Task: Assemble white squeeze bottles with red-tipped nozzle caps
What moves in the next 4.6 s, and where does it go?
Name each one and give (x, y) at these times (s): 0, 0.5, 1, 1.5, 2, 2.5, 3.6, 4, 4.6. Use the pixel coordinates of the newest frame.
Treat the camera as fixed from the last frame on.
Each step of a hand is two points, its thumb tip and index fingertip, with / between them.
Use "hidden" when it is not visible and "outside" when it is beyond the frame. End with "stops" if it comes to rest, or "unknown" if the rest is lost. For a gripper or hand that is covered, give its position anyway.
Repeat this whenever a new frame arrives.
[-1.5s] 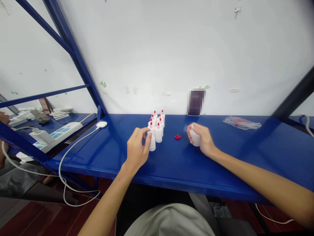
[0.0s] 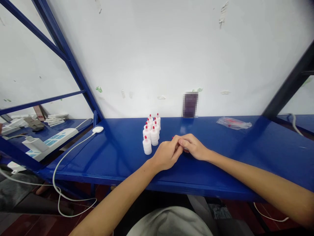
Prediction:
handful of white nozzle caps: (185, 147) (184, 145) (183, 145) (184, 143) (194, 137) (190, 140) (187, 146) stops
left hand: (182, 147)/(183, 146) (147, 130)/(146, 131) (145, 136)/(143, 137) (175, 155)/(177, 153) (177, 142)/(174, 137) (174, 144)/(175, 144) (181, 142)/(189, 137) (182, 142)/(189, 138) (181, 144)/(183, 139)
right hand: (178, 140)/(182, 151) (177, 137)/(182, 148) (177, 138)/(183, 148) (177, 134)/(182, 146) (185, 129)/(190, 137) (183, 131)/(187, 141) (181, 139)/(184, 149) (181, 139)/(185, 148) (183, 139)/(180, 146)

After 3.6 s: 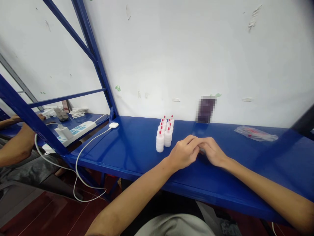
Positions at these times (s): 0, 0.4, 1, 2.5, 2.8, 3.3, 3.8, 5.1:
left hand: (196, 145)/(205, 141) (197, 146)/(206, 142) (197, 147)/(200, 143) (188, 158)/(192, 157) (196, 149)/(196, 147) (198, 149)/(198, 147) (199, 150)/(197, 148) (199, 150)/(200, 148)
right hand: (196, 142)/(198, 153) (197, 142)/(200, 152) (199, 142)/(194, 149) (192, 143)/(193, 150) (196, 141)/(196, 157) (195, 141)/(197, 158) stops

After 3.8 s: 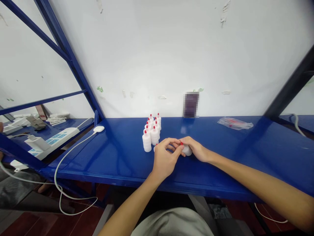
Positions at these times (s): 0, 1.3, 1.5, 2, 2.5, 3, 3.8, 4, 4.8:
handful of white nozzle caps: (187, 150) (187, 151) (187, 151) (183, 150) (185, 139) (186, 145) (187, 160) (181, 157) hidden
white nozzle cap with red tip: (184, 146) hidden hidden (178, 147) (156, 141) (156, 144) stops
left hand: (184, 146)/(182, 145) (184, 146)/(185, 144) (182, 146)/(185, 144) (176, 147)/(177, 147) (155, 143)/(156, 139) (155, 146)/(155, 140) (173, 167)/(176, 160) (171, 162)/(171, 160) (170, 162)/(174, 159)
right hand: (178, 140)/(183, 153) (176, 140)/(184, 154) (177, 141)/(184, 154) (176, 143)/(172, 148) (180, 141)/(177, 138) (180, 142)/(177, 141) (174, 163)/(175, 164) (169, 162)/(168, 161) (170, 161)/(162, 155)

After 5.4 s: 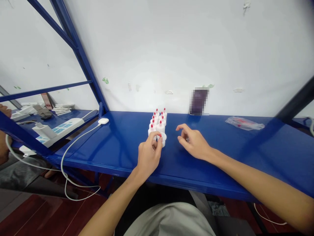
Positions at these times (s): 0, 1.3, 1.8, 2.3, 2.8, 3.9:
white nozzle cap with red tip: hidden (175, 142) (170, 148) (157, 138) hidden (161, 148)
left hand: (161, 138)/(161, 137) (167, 147)/(170, 143) (170, 149)/(170, 146) (159, 141)/(159, 140) (164, 143)/(163, 130) (167, 148)/(168, 140)
right hand: (179, 138)/(176, 132) (180, 138)/(179, 138) (176, 148)/(174, 148) (178, 145)/(179, 147) (176, 147)/(177, 148) (174, 150)/(174, 149)

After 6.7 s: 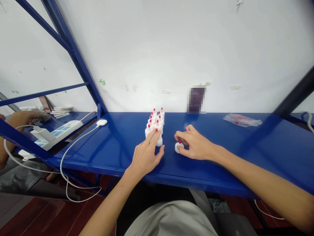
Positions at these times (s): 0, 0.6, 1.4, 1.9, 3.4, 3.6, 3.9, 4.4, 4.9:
white nozzle cap with red tip: (179, 146) (179, 145) (161, 128) (159, 134) (159, 134) (159, 134) (159, 134) hidden hidden
white nozzle cap with red tip: hidden hidden (178, 149) (178, 149) (177, 149) (177, 149) (177, 146) (157, 127) (158, 129)
left hand: (162, 146)/(161, 131) (163, 147)/(162, 132) (161, 147)/(160, 144) (168, 154)/(171, 149) (182, 168)/(183, 154) (182, 168)/(184, 153) (180, 166)/(184, 149) (180, 165)/(181, 156) (180, 166)/(181, 157)
right hand: (179, 146)/(180, 144) (182, 144)/(186, 145) (163, 124)/(166, 128) (176, 129)/(178, 131) (177, 146)/(180, 147) (177, 146)/(180, 148) (177, 140)/(179, 142) (157, 123)/(158, 125) (160, 128)/(160, 129)

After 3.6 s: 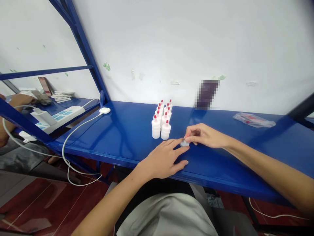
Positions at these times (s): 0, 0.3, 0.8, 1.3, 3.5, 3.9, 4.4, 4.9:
white squeeze bottle with red tip: (166, 131) (166, 131) (166, 131) (166, 131) (167, 132) (176, 138) (191, 142) (187, 144)
white nozzle cap with red tip: (184, 144) (185, 140) (166, 119) (166, 121) (168, 125) (177, 131) (195, 130) (190, 134)
left hand: (188, 163)/(191, 148) (187, 161)/(192, 144) (187, 160)/(188, 150) (187, 160)/(188, 151) (210, 230)/(211, 222) (188, 206)/(186, 205) (167, 131)/(175, 141) (176, 129)/(182, 138)
right hand: (185, 140)/(187, 143) (186, 134)/(186, 136) (167, 113)/(166, 116) (168, 119)/(168, 120) (168, 131)/(169, 127) (176, 136)/(174, 134) (189, 128)/(188, 132) (185, 137)/(186, 137)

